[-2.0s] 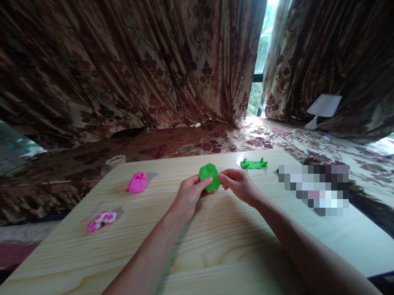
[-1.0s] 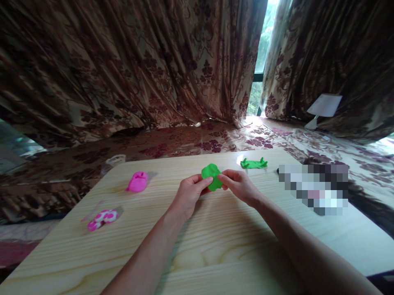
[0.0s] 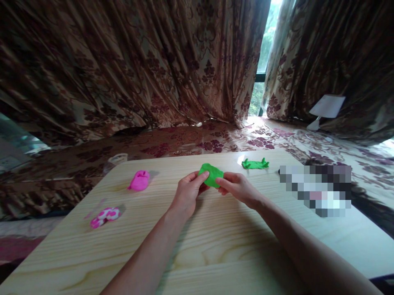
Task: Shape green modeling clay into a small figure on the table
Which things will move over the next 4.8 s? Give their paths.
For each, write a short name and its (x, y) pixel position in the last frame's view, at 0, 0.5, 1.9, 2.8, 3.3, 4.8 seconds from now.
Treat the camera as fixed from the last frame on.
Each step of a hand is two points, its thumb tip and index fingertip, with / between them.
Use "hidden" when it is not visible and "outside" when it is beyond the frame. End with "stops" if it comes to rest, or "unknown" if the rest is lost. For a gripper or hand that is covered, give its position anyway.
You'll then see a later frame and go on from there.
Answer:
flat piece of green clay: (212, 175) (213, 176) (221, 175) (223, 186) (221, 179) (219, 178)
left hand: (209, 173)/(209, 173) (211, 174)/(211, 175) (210, 174)/(213, 178) (214, 177)/(217, 180) (219, 182)/(219, 185) (214, 177)/(217, 178)
right hand: (219, 177)/(219, 186) (222, 173)/(221, 180) (226, 169)/(222, 177) (219, 182)/(219, 185) stops

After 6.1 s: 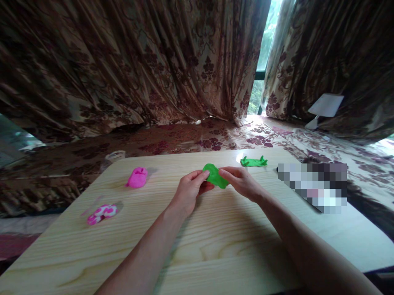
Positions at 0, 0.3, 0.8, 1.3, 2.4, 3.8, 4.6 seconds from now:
flat piece of green clay: (215, 175) (216, 177) (216, 178) (218, 180) (213, 176) (206, 177) (211, 186)
left hand: (211, 173)/(212, 174) (215, 176)/(216, 176) (217, 177)/(217, 177) (217, 177)/(220, 176) (213, 174)/(215, 174) (212, 174)/(210, 171) (215, 176)/(219, 177)
right hand: (221, 174)/(218, 181) (221, 172)/(218, 178) (221, 172)/(217, 177) (222, 172)/(212, 170) (222, 171)/(220, 166) (222, 171)/(215, 164) (219, 179)/(211, 171)

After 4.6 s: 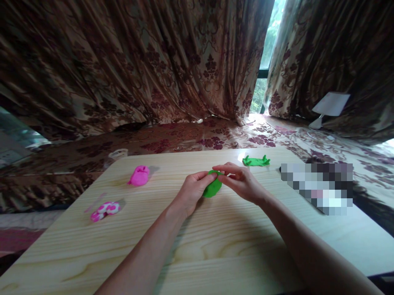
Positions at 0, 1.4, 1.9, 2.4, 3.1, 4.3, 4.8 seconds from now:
flat piece of green clay: (213, 184) (216, 180) (219, 176) (211, 211) hidden hidden hidden
left hand: (217, 175)/(220, 175) (221, 179)/(221, 172) (218, 173)/(219, 170) (215, 211)/(211, 205) unknown
right hand: (221, 177)/(212, 170) (220, 173)/(215, 170) (223, 168)/(218, 170) (236, 187)/(220, 195) unknown

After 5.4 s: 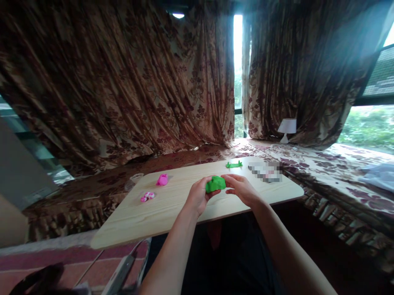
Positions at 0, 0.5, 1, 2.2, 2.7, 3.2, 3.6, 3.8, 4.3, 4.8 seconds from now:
flat piece of green clay: (215, 184) (234, 152) (231, 151) (233, 158) (233, 159) (233, 152) (214, 161) (210, 163) (208, 170) (209, 168)
left hand: (213, 178)/(215, 176) (231, 151)/(229, 151) (228, 151)/(226, 151) (229, 157)/(227, 157) (229, 158)/(227, 158) (227, 150)/(226, 149) (214, 157)/(216, 159) (209, 159)/(212, 162) (206, 166)/(209, 167) (208, 166)/(209, 168)
right hand: (226, 175)/(221, 177) (237, 148)/(236, 151) (234, 148)/(234, 149) (239, 155)/(239, 157) (240, 157)/(240, 158) (238, 149)/(237, 149) (217, 148)/(215, 150) (213, 155)/(212, 159) (210, 168)/(212, 172) (210, 165)/(210, 168)

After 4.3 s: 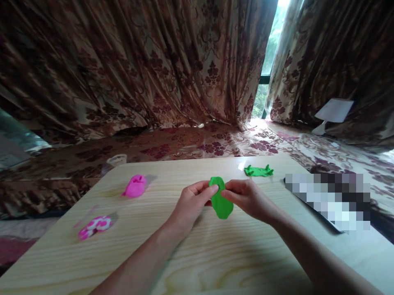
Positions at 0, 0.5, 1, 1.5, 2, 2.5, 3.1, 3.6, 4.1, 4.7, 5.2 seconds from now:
flat piece of green clay: (220, 198) (223, 192) (220, 194) (220, 199) (219, 192) (220, 196) (217, 206) (216, 205) (217, 203) (219, 200) (220, 204)
left hand: (217, 189)/(221, 188) (220, 191)/(221, 189) (218, 191)/(219, 185) (217, 193)/(219, 188) (216, 191)/(218, 187) (214, 191)/(216, 187) (219, 194)/(223, 189) (218, 194)/(222, 189) (216, 190)/(220, 186) (218, 193)/(221, 190) (219, 194)/(220, 196)
right hand: (224, 194)/(229, 203) (224, 187)/(223, 191) (223, 188)/(222, 191) (221, 190)/(220, 193) (222, 189)/(220, 193) (221, 191)/(220, 197) (224, 190)/(214, 191) (227, 186)/(211, 188) (225, 185)/(219, 186) (226, 181)/(224, 187) (226, 181)/(220, 186)

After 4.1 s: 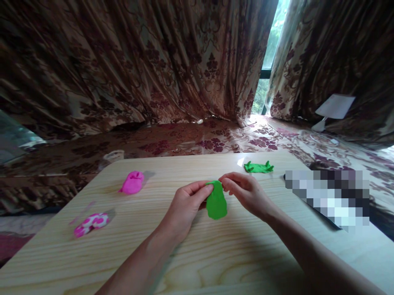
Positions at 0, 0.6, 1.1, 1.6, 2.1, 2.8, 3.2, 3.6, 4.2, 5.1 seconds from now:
flat piece of green clay: (216, 200) (218, 197) (219, 201) (217, 193) (219, 189) (213, 185) (214, 191) (215, 191) (215, 202) (215, 202)
left hand: (214, 187)/(219, 183) (217, 189)/(220, 187) (218, 191)/(219, 193) (209, 182)/(215, 184) (214, 188)/(217, 188) (212, 186)/(212, 183) (208, 187)/(207, 181) (214, 191)/(216, 189) (217, 195)/(222, 196) (216, 194)/(223, 191)
right hand: (224, 181)/(218, 183) (226, 178)/(223, 184) (226, 178)/(219, 183) (223, 183)/(221, 189) (223, 183)/(221, 188) (223, 185)/(220, 191) (223, 190)/(220, 193) (223, 188)/(218, 185) (222, 195)/(212, 189) (223, 197)/(210, 189)

